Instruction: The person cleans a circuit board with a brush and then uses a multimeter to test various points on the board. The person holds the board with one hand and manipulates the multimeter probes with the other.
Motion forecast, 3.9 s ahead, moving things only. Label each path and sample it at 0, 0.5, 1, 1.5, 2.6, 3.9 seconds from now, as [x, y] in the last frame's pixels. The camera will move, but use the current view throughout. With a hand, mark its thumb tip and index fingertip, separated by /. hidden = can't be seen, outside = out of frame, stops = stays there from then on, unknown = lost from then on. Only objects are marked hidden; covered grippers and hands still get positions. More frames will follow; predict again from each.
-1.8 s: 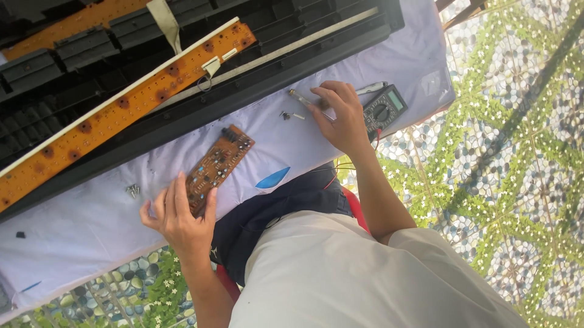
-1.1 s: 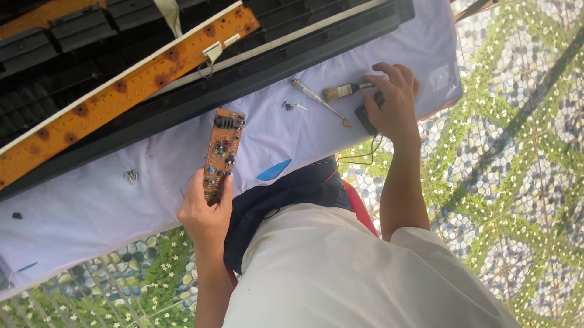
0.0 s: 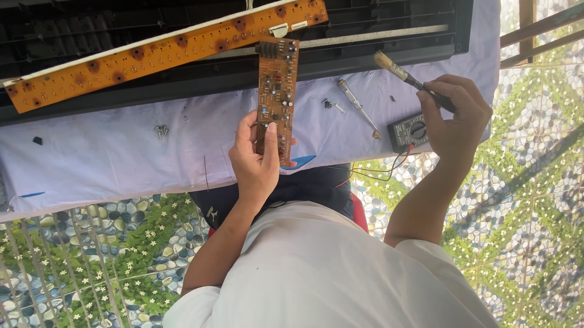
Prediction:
small brown circuit board: [276, 102] [297, 113] [294, 104] [279, 74] [235, 52] [198, 58]
small paintbrush: [415, 83] [391, 108] [358, 118] [326, 118] [302, 125] [304, 171]
left hand: [273, 127]/[267, 114] [287, 137]/[282, 121] [285, 132]/[279, 116] [277, 112]/[266, 93] [277, 92]/[260, 72] [167, 75]/[254, 68]
right hand: [422, 89]/[428, 85] [378, 99]/[385, 97] [353, 94]/[350, 93] [324, 92]/[324, 91] [287, 124]/[292, 107] [331, 144]/[316, 146]

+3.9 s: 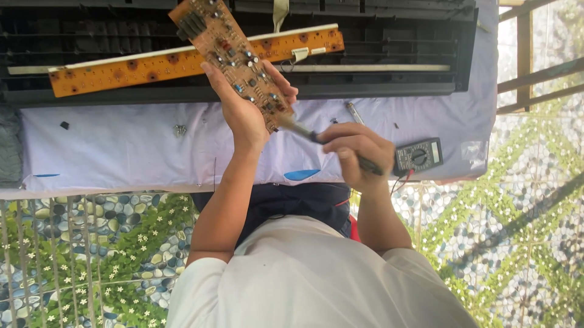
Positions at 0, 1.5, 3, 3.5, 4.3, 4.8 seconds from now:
small brown circuit board: [234, 60] [296, 61] [304, 72] [305, 73] [295, 75] [294, 75]
small paintbrush: [327, 142] [357, 138] [352, 110] [373, 112] [356, 139] [331, 141]
left hand: [206, 70]/[279, 75] [265, 60]/[328, 86] [278, 70]/[331, 98] [280, 78]/[328, 97] [270, 84]/[325, 105] [272, 81]/[319, 99]
right hand: [341, 146]/[326, 150] [340, 131]/[353, 132] [328, 105]/[334, 104] [359, 115]/[364, 107] [343, 139]/[342, 135] [316, 144]/[314, 140]

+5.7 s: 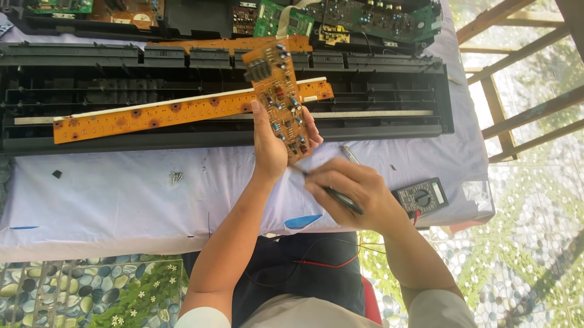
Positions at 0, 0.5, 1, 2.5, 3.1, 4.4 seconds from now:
small brown circuit board: [279, 100] [279, 102] [277, 103] [267, 97] [276, 99] [289, 179]
small paintbrush: [324, 188] [326, 177] [341, 191] [356, 169] [351, 170] [381, 184]
left hand: [251, 104]/[313, 123] [253, 104]/[319, 132] [243, 105]/[312, 130] [262, 83]/[307, 121] [254, 91]/[312, 124] [264, 167]/[312, 195]
right hand: [306, 184]/[309, 187] [318, 182]/[316, 180] [327, 193]/[325, 194] [350, 165]/[346, 167] [343, 162]/[341, 167] [379, 182]/[377, 179]

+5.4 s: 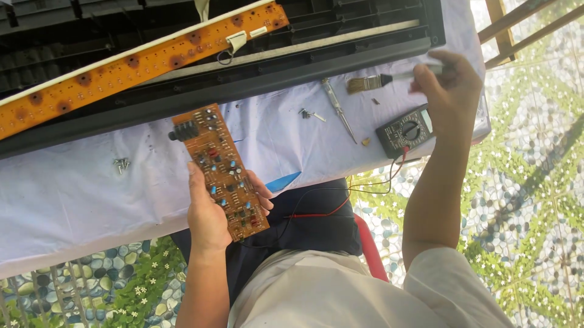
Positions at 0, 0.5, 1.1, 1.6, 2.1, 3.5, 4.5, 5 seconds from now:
small brown circuit board: [222, 173] [221, 165] [220, 159] [222, 163] stops
red multimeter probe: [306, 216] [306, 216] [306, 216] [306, 216] [306, 216] [299, 232] [296, 207] [265, 231]
black multimeter probe: hidden hidden hidden hidden [282, 212] hidden [252, 230] [219, 238]
left hand: [194, 166]/[254, 181] [199, 161]/[254, 174] [218, 154]/[201, 156] [251, 186]/[220, 173] [281, 244]/[277, 231] [245, 212]/[248, 218] [242, 244]/[231, 238] [232, 239]/[238, 238]
right hand: [418, 65]/[426, 55] [442, 111]/[460, 93] [418, 131]/[418, 118] [411, 133]/[414, 127] [420, 162]/[421, 165] [297, 240]/[286, 239] [287, 220]/[279, 213] [253, 251]/[247, 244]

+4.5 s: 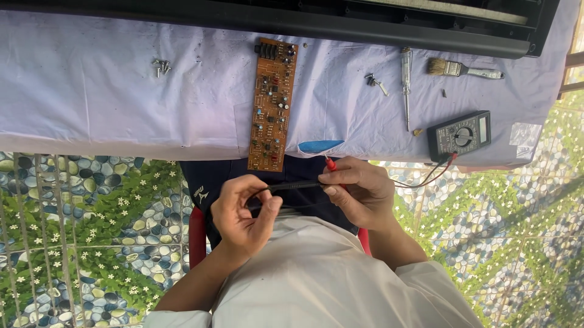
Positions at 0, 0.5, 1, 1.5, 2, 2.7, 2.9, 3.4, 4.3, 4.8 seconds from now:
red multimeter probe: [338, 175] [301, 189] [367, 155] [465, 133] [326, 157] [359, 151] [307, 166] [363, 86] [321, 38] [315, 33]
black multimeter probe: [294, 185] [257, 182] [202, 212] [175, 218] [270, 200] [355, 199] [304, 208] [209, 124] [234, 43] [241, 31]
left hand: [277, 195]/[265, 185] [266, 186]/[270, 187] [188, 208]/[216, 206] [167, 227]/[177, 208] [261, 191]/[278, 199] [309, 222]/[288, 192] [332, 257]/[317, 222] [151, 111]/[216, 128] [245, 7]/[239, 46] outside/[244, 32]
right hand: [327, 185]/[322, 175] [284, 205]/[283, 197] [353, 151]/[349, 154] [469, 130]/[472, 125] [310, 180]/[304, 163] [375, 158]/[364, 161] [314, 173]/[310, 181] [339, 84]/[345, 63] [299, 34]/[307, 42] [290, 29]/[300, 36]

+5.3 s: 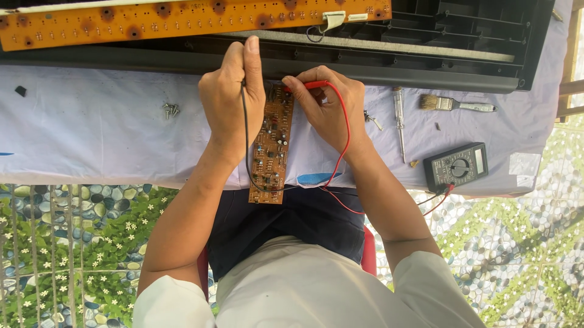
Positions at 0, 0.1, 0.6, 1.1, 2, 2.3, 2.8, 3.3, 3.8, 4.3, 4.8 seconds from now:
black multimeter probe: [244, 83] [248, 83] [252, 79] [251, 83] [262, 76] [256, 70] [256, 67] stops
left hand: [253, 47]/[249, 78] [257, 47]/[251, 79] [262, 43]/[254, 74] [263, 47]/[258, 79] [273, 40]/[256, 69] [269, 34]/[257, 61] [268, 33]/[255, 62] [271, 31]/[254, 64] [270, 31]/[257, 56] [268, 32]/[257, 54] [269, 30]/[261, 46]

